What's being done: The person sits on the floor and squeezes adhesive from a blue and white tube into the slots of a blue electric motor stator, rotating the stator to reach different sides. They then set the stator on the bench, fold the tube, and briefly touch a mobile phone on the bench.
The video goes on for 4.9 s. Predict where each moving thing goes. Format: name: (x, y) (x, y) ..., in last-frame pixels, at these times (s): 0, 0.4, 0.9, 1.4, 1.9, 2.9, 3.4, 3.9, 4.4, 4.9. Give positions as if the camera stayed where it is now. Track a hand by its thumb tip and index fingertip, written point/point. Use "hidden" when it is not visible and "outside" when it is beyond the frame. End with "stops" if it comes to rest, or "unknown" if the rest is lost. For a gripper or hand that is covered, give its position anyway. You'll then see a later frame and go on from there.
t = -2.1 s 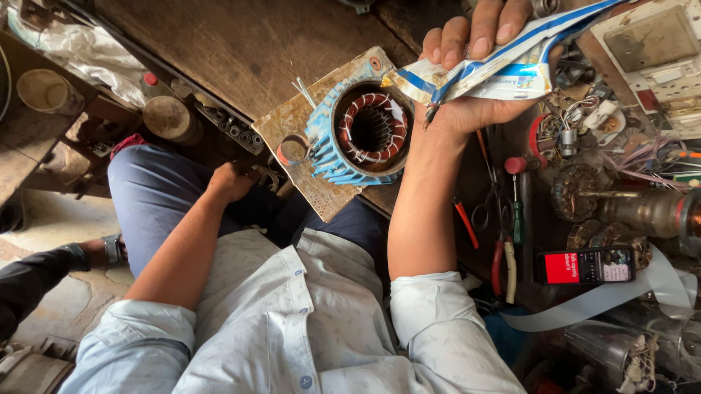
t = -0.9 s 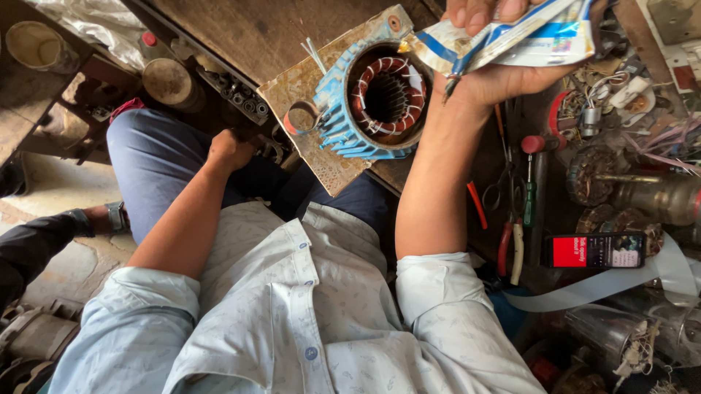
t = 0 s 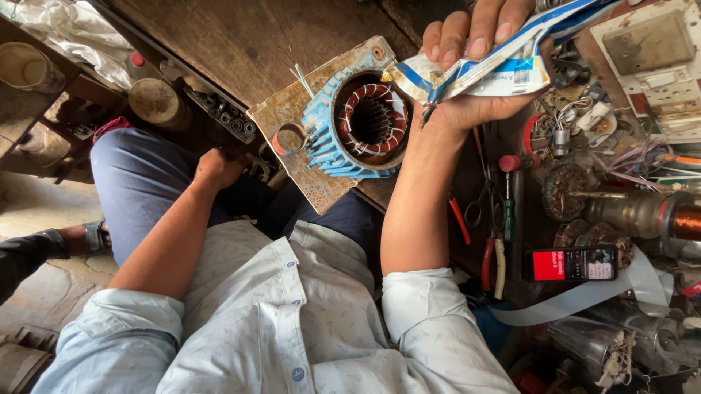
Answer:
blue and white adhesive tube: (491, 68) (487, 62) (479, 64) (474, 68) (471, 74) (470, 85) (475, 86) (468, 90) (467, 95) (463, 99)
right hand: (552, 46)/(504, 37) (549, 46)/(502, 35) (547, 58)/(501, 34) (545, 78)/(491, 43) (544, 83)/(479, 51) (544, 100)/(488, 59) (550, 93)/(493, 61) (540, 97)/(488, 64) (540, 80)/(486, 75) (532, 83)/(484, 74)

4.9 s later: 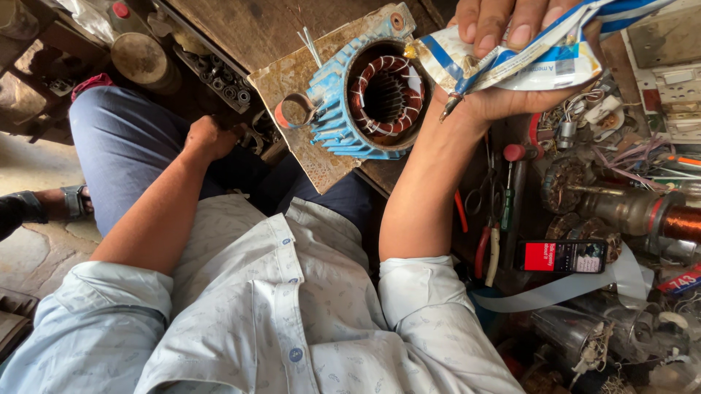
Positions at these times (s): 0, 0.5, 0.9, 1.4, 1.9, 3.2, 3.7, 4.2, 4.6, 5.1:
blue and white adhesive tube: (521, 61) (514, 65) (513, 68) (514, 75) (516, 68) (530, 65) (524, 67) (520, 69) (530, 72) (531, 75)
right hand: (603, 47)/(553, 32) (599, 50)/(541, 46) (597, 62)/(543, 44) (598, 67)/(547, 45) (598, 67)/(544, 40) (609, 54)/(567, 32) (607, 40)/(564, 35) (598, 39)/(556, 38) (612, 54)/(567, 42) (609, 61)/(565, 48)

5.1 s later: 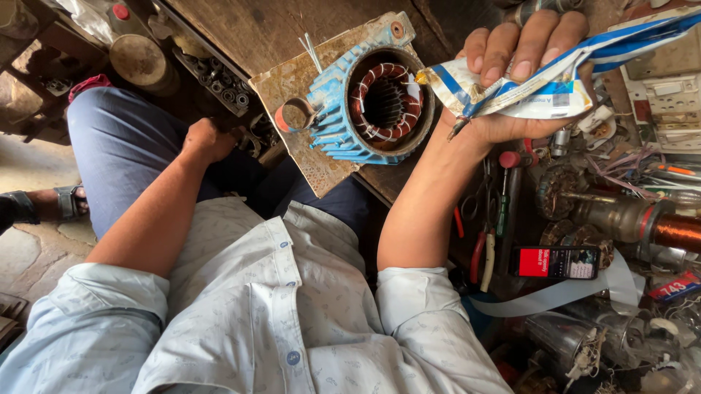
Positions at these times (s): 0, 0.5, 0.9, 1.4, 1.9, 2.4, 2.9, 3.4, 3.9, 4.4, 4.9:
blue and white adhesive tube: (520, 91) (529, 92) (533, 95) (530, 131) (524, 128) (521, 143) (519, 159) (513, 152) (506, 162) (499, 176) (496, 176)
right hand: (593, 80)/(552, 67) (603, 72)/(560, 70) (609, 80)/(568, 70) (598, 138)/(563, 110) (599, 116)/(556, 105) (586, 154)/(550, 121) (576, 169)/(546, 138) (575, 158)/(542, 133) (565, 173)/(532, 141) (555, 194)/(527, 155) (549, 195)/(524, 154)

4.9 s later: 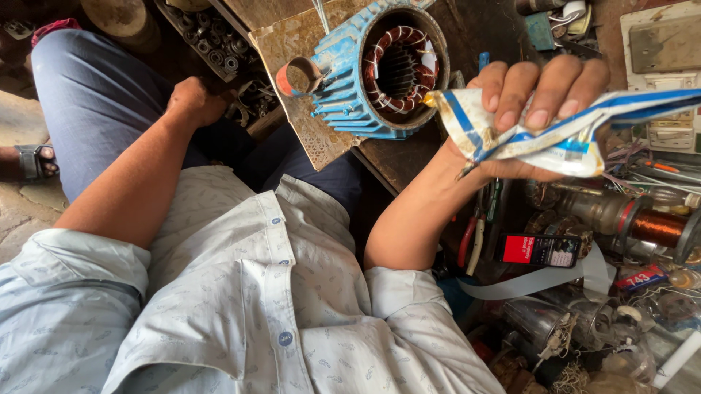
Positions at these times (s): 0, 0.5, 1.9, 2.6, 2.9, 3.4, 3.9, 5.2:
blue and white adhesive tube: (535, 138) (525, 141) (506, 163) (505, 155) (500, 153) (493, 164) (496, 164) (505, 150)
left hand: (236, 90)/(234, 86) (239, 89)/(235, 88) (241, 92)/(238, 89) (242, 97)/(239, 92) (227, 104)/(243, 96) (234, 100)/(239, 98) (248, 99)/(245, 95) (387, 166)/(350, 49)
right hand: (594, 159)/(569, 114) (577, 165)/(559, 117) (548, 192)/(538, 139) (551, 188)/(536, 132) (552, 184)/(532, 130) (552, 194)/(525, 140) (558, 183)/(529, 138) (567, 171)/(536, 124)

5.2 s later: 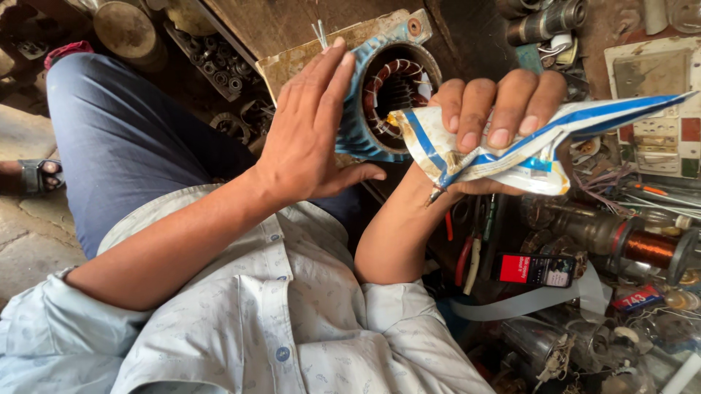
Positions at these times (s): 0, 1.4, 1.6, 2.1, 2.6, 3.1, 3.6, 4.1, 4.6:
blue and white adhesive tube: (498, 154) (515, 105) (506, 101) (506, 107) (518, 94) (515, 82) (524, 64) (527, 73) (538, 54)
blue electric motor stator: (383, 98) (389, 93) (386, 92) (387, 94) (392, 94) (389, 93) (393, 91) (398, 89) (403, 91)
right hand: (560, 175)/(528, 129) (589, 90)/(551, 74) (580, 87)/(543, 71) (588, 106)/(544, 77) (590, 111)/(556, 63) (575, 108)/(554, 48) (609, 52)/(564, 30) (609, 51)/(566, 39) (622, 37)/(580, 17)

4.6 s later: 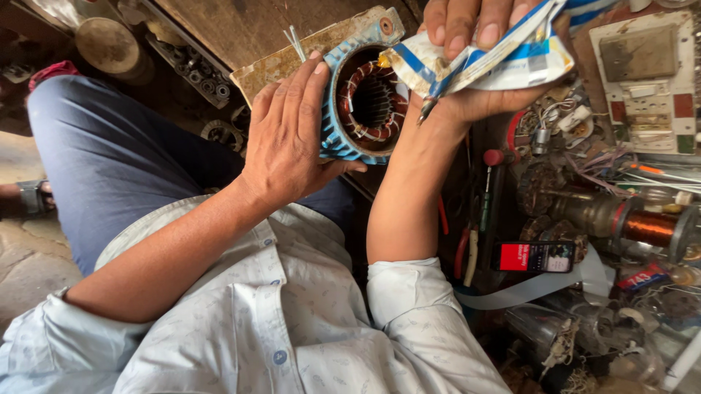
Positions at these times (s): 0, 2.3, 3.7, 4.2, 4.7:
blue and white adhesive tube: (492, 59) (459, 79) (528, 15) (530, 3) (505, 7)
blue electric motor stator: (365, 103) (386, 102) (399, 66) (391, 67) (389, 75)
left hand: (364, 172)/(318, 63) outside (404, 141)/outside (394, 141)/outside (394, 143)/(341, 7)
right hand: (571, 38)/(527, 21) (518, 110)/(497, 71) (600, 2)/outside outside outside

